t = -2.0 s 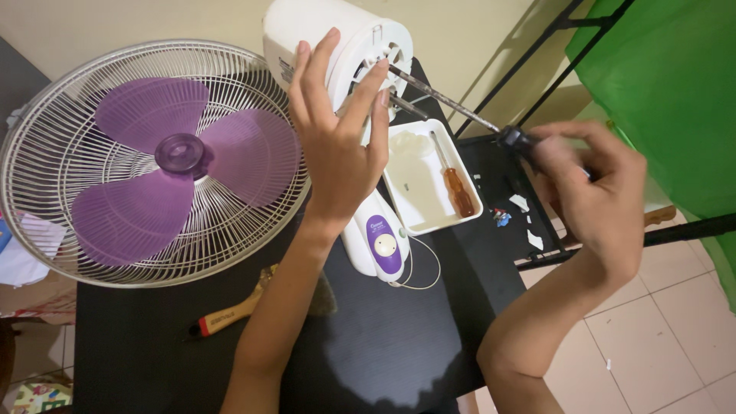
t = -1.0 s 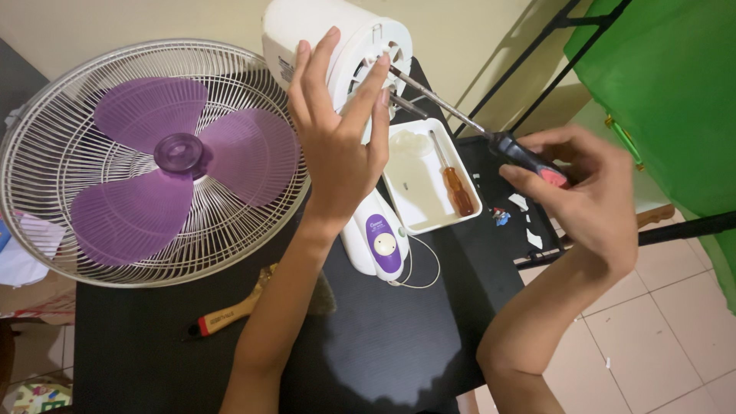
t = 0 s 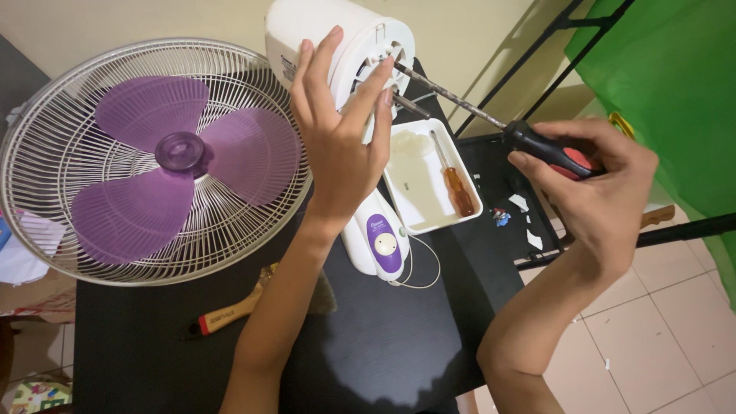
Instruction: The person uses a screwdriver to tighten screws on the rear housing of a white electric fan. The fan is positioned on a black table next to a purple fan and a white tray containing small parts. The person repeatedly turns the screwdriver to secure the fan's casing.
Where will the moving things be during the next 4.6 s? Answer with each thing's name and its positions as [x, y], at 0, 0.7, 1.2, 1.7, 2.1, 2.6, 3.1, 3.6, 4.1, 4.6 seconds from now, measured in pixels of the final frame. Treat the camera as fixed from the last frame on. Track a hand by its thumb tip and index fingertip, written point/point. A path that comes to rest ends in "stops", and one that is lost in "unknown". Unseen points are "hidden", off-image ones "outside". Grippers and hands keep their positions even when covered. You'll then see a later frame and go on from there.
black and red screwdriver: [514, 132] [514, 135] [492, 152] [509, 114] [442, 56] [439, 54] [442, 54] [467, 157] [497, 148] [498, 171]
small metal screw: hidden hidden hidden hidden [385, 73] [386, 70] [389, 73] [405, 141] [418, 197] hidden
left hand: [385, 97]/[389, 63] [385, 97]/[387, 64] [385, 98]/[386, 63] [384, 100]/[384, 66] [380, 106]/[382, 69] [381, 102]/[385, 71] [383, 105]/[388, 78] [380, 114]/[385, 92] [368, 124]/[375, 79] [389, 148]/[361, 46]
right hand: [517, 158]/[542, 130] [532, 162]/[568, 141] [506, 178]/[522, 157] [456, 103]/[453, 104] [393, 77]/[393, 77] [396, 67]/[391, 80] [402, 67]/[398, 82] [446, 170]/[455, 172] [481, 157]/[487, 152] [506, 197]/[510, 167]

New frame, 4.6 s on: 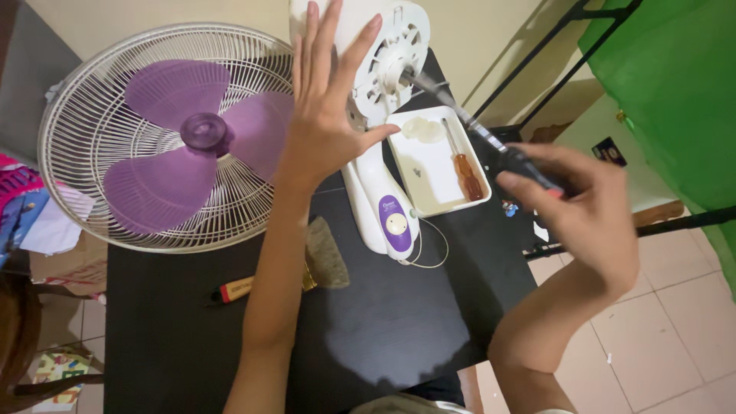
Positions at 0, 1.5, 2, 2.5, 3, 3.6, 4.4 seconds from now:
black and red screwdriver: [504, 154] [488, 154] [483, 155] [480, 154] [481, 150] [485, 148] [493, 142]
left hand: [398, 131]/[375, 26] [398, 112]/[376, 27] [398, 99]/[376, 27] [396, 92]/[370, 26] [395, 94]/[370, 27] [396, 107]/[375, 28] [397, 118]/[382, 27]
right hand: [511, 179]/[516, 151] [538, 164]/[519, 147] [529, 146]/[550, 140] [514, 161]/[566, 155] [512, 167]/[578, 162] [513, 172]/[600, 163] [502, 169]/[568, 163]

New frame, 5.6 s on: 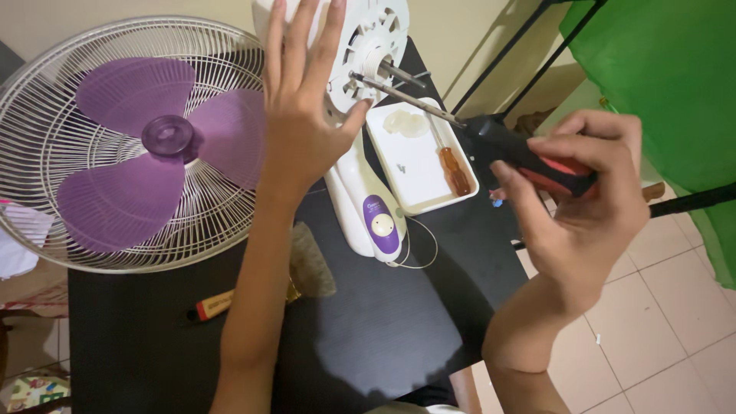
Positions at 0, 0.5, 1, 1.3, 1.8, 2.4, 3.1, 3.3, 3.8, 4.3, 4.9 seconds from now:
black and red screwdriver: [474, 131] [479, 135] [472, 133] [471, 137] [479, 129] [468, 143] [467, 142] [463, 143] [471, 137] [469, 136] [462, 146]
left hand: [366, 101]/[338, 16] [362, 93]/[306, 7] [370, 106]/[335, 18] [374, 118]/[335, 14] [369, 102]/[333, 19] [372, 106]/[334, 17] [364, 103]/[332, 17] [365, 101]/[332, 20] [367, 96]/[332, 16] [363, 91]/[333, 11] [362, 91]/[330, 18]
right hand: [496, 160]/[543, 144] [514, 148]/[569, 127] [491, 173]/[540, 152] [530, 156]/[558, 133] [511, 170]/[583, 129] [512, 174]/[559, 140] [510, 172]/[560, 145] [495, 180]/[544, 157] [522, 161]/[553, 142] [503, 167]/[550, 142] [484, 181]/[522, 161]

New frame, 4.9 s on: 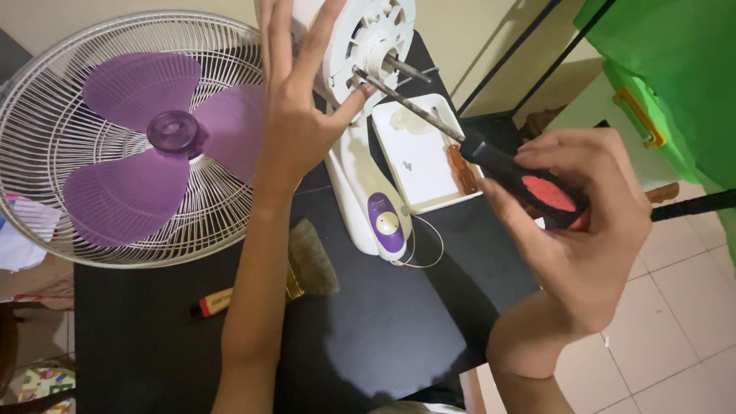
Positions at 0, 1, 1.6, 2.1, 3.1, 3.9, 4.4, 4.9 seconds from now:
black and red screwdriver: [471, 145] [474, 145] [478, 141] [470, 133] [477, 139] [486, 135] [485, 140] [481, 143]
left hand: [370, 88]/[339, 12] [377, 97]/[338, 13] [377, 101]/[338, 6] [377, 100]/[336, 6] [381, 100]/[337, 5] [338, 70]/[339, 13] [359, 90]/[342, 15] [367, 97]/[339, 16]
right hand: [493, 181]/[533, 161] [510, 165]/[556, 147] [517, 160]/[551, 143] [493, 169]/[548, 138] [509, 166]/[560, 140] [505, 158]/[570, 147] [520, 158]/[572, 148] [521, 155]/[547, 144]

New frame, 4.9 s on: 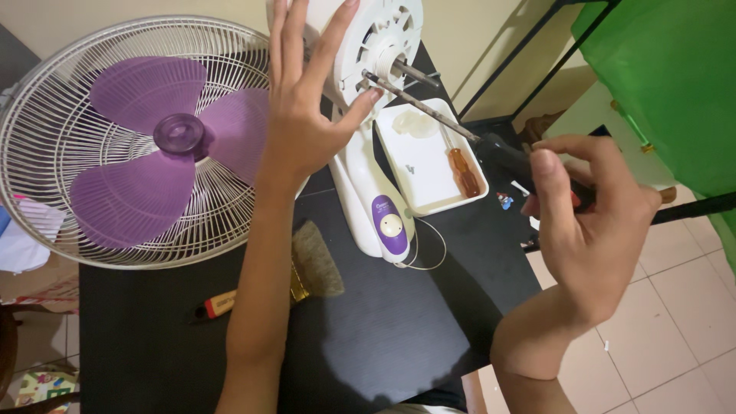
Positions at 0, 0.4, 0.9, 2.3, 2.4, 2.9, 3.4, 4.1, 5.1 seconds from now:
right hand: [525, 155]/[550, 145] [505, 168]/[552, 158] [504, 169]/[559, 144] [508, 160]/[562, 145] [505, 166]/[559, 147] [504, 166]/[558, 149] [521, 157]/[543, 145] [515, 152]/[546, 150] [512, 165]/[565, 147]

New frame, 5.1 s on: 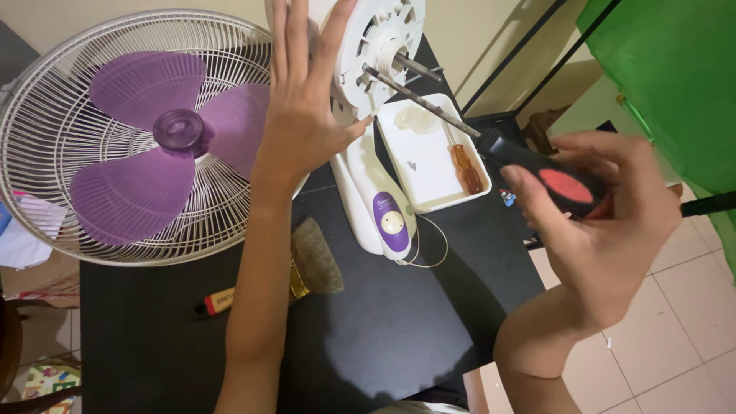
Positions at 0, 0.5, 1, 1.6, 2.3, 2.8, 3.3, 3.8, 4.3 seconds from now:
right hand: [514, 163]/[568, 145] [516, 158]/[550, 149] [523, 156]/[560, 147] [509, 162]/[567, 147] [511, 161]/[578, 145] [517, 158]/[580, 142] [535, 157]/[563, 144] [523, 162]/[561, 149] [508, 166]/[565, 148]

